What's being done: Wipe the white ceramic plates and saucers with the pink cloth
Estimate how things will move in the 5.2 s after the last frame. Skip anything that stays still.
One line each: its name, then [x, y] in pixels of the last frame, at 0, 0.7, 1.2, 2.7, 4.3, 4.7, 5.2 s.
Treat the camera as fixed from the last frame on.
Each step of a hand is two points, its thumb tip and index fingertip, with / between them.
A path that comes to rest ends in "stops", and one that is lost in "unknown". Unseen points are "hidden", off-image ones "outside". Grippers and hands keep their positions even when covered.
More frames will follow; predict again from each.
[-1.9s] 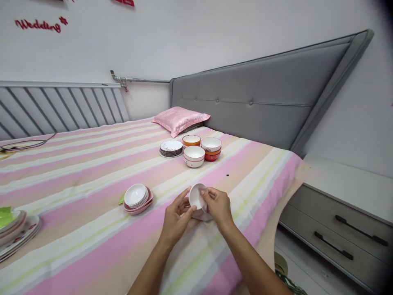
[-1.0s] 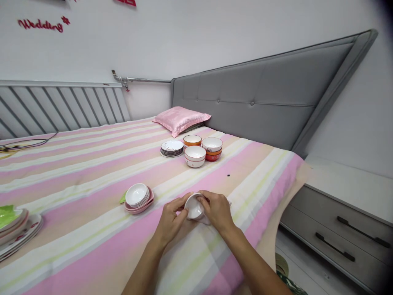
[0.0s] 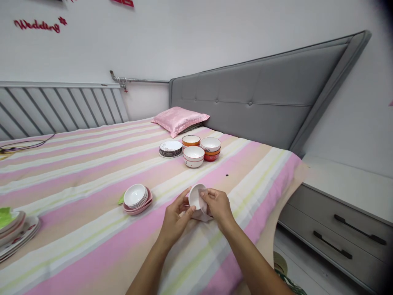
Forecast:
small white ceramic saucer: [197, 197] [193, 205] [192, 204] [181, 209] [180, 209] [184, 210] [181, 215]
pink cloth: [203, 213] [204, 218] [203, 218] [204, 200] [209, 202] [210, 201] [213, 202]
left hand: [194, 207]/[191, 188] [187, 207]/[190, 190] [190, 206]/[189, 187] [187, 203]/[185, 202] unknown
right hand: [202, 192]/[199, 194] [200, 195]/[194, 194] [199, 195]/[194, 194] [182, 206]/[178, 188] [173, 220]/[175, 193] [177, 224]/[181, 192] [177, 225]/[179, 190]

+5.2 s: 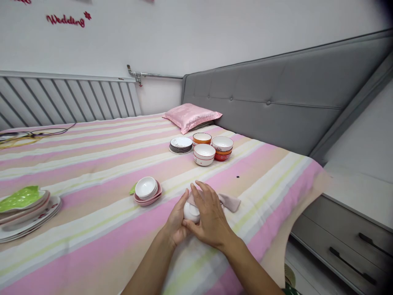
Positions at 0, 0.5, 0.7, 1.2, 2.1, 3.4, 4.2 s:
small white ceramic saucer: [192, 211] [187, 207] [186, 203] [186, 199] [191, 205] [176, 199] [182, 200]
pink cloth: [226, 202] [223, 201] [222, 201] [221, 199] [208, 197] [230, 181] [216, 197]
left hand: [192, 190]/[206, 191] [183, 189]/[198, 189] [179, 189]/[196, 187] [176, 189]/[195, 184] [182, 189]/[200, 194] [167, 186]/[184, 187] [170, 189]/[186, 189]
right hand: [187, 221]/[191, 186] [183, 219]/[189, 188] [184, 214]/[189, 187] [191, 208]/[190, 189] [214, 190]/[208, 189] [250, 170]/[247, 174] [198, 199]/[195, 202]

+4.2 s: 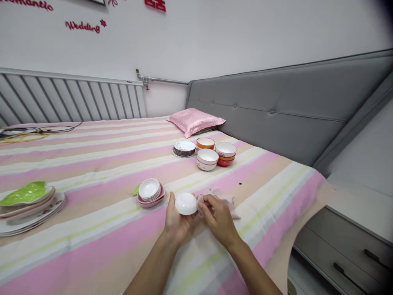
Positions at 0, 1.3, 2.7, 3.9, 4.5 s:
pink cloth: [221, 202] [216, 202] [217, 203] [216, 204] [246, 197]
left hand: [175, 191]/[190, 192] [174, 193]/[185, 186] [182, 195]/[199, 191] [172, 192]/[188, 189] [179, 190]/[193, 189]
right hand: [203, 203]/[199, 205] [187, 223]/[181, 202] [188, 222]/[181, 201] [198, 213]/[191, 195] [270, 182]/[272, 181]

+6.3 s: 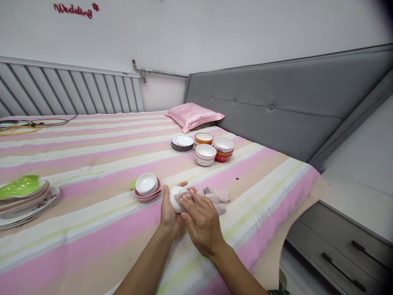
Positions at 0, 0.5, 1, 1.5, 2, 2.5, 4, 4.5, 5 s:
small white ceramic saucer: [179, 198] [185, 201] [181, 203] [188, 203] [190, 205] [194, 200] [191, 189] [194, 191] [195, 193]
pink cloth: [215, 198] [215, 200] [211, 200] [216, 199] [218, 197] [221, 196] [220, 195] [205, 201] [204, 207]
left hand: [170, 185]/[186, 184] [178, 189]/[194, 185] [170, 189]/[191, 186] [178, 191]/[187, 183] [179, 186]/[197, 185] [197, 197]/[200, 195] [192, 192]/[192, 184] [193, 193]/[195, 186] [195, 194]/[196, 183]
right hand: [185, 213]/[180, 198] [188, 210]/[188, 189] [178, 222]/[176, 196] [184, 213]/[186, 189] [184, 222]/[189, 189] [196, 211]/[195, 184] [203, 199]/[202, 182] [208, 191]/[210, 185] [207, 190]/[208, 191]

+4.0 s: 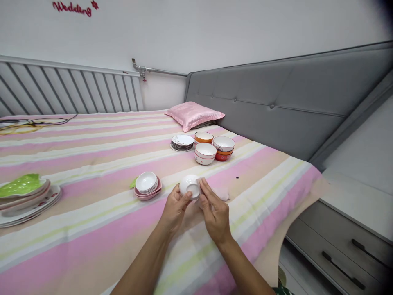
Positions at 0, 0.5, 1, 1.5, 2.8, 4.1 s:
small white ceramic saucer: [190, 188] [193, 190] [195, 191] [192, 192] [205, 230] [173, 204]
pink cloth: [220, 193] [204, 200] [204, 205] [206, 203] [212, 202] [192, 177]
left hand: [192, 191]/[192, 183] [192, 191]/[195, 184] [195, 192]/[195, 181] [190, 189]/[192, 182] [205, 226]/[215, 216] [173, 192]/[175, 182]
right hand: [203, 197]/[201, 181] [207, 190]/[210, 184] [207, 189]/[208, 189] [200, 199]/[198, 188] [212, 191]/[206, 196] [193, 129]/[196, 138]

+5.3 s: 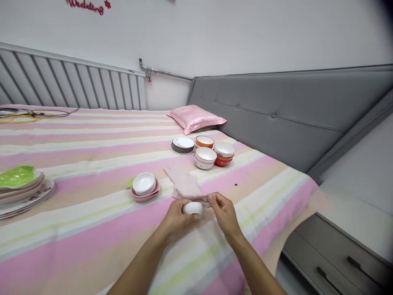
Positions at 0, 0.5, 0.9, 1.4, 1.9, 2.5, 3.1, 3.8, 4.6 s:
small white ceramic saucer: [193, 210] [190, 207] [191, 208] [191, 206] [196, 199] [198, 202] [198, 196] [195, 203] [197, 198]
left hand: [202, 216]/[203, 207] [197, 212]/[198, 201] [194, 210]/[194, 198] [195, 208]/[195, 196] [200, 214]/[194, 189] [191, 209]/[203, 196] [202, 210]/[193, 187] [189, 210]/[199, 195] [197, 203]/[198, 197]
right hand: [210, 195]/[207, 203] [207, 201]/[200, 203] [204, 203]/[203, 200] [200, 210]/[197, 210] [202, 203]/[199, 202] [202, 206]/[198, 205] [207, 199]/[203, 199] [199, 207]/[195, 207] [206, 202]/[201, 201]

